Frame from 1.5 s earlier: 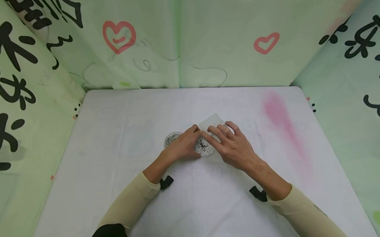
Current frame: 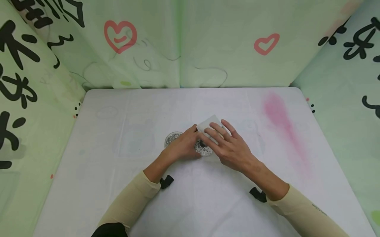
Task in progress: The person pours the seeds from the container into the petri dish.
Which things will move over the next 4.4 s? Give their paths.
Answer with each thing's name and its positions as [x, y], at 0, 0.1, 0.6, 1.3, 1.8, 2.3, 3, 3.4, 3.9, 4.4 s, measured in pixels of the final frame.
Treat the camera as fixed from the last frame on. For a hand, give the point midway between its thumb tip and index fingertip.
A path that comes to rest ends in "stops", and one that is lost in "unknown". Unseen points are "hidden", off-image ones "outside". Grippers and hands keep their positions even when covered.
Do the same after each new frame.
clear square plastic container: [211, 128] [211, 128] [211, 128] [211, 127] [215, 122] [214, 118] [205, 112] stops
right hand: [213, 136] [212, 136] [212, 137] [212, 137] [219, 130] [220, 118] [212, 109] [213, 108] [222, 112] [226, 139]

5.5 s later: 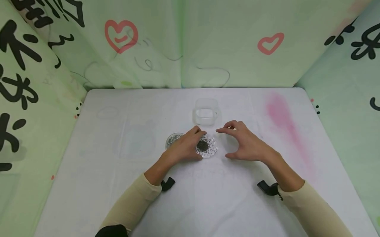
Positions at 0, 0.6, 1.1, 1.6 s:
clear round petri dish lid: [227, 143] [212, 146] [208, 145] [205, 146]
right hand: [226, 143] [212, 145] [209, 146] [208, 147]

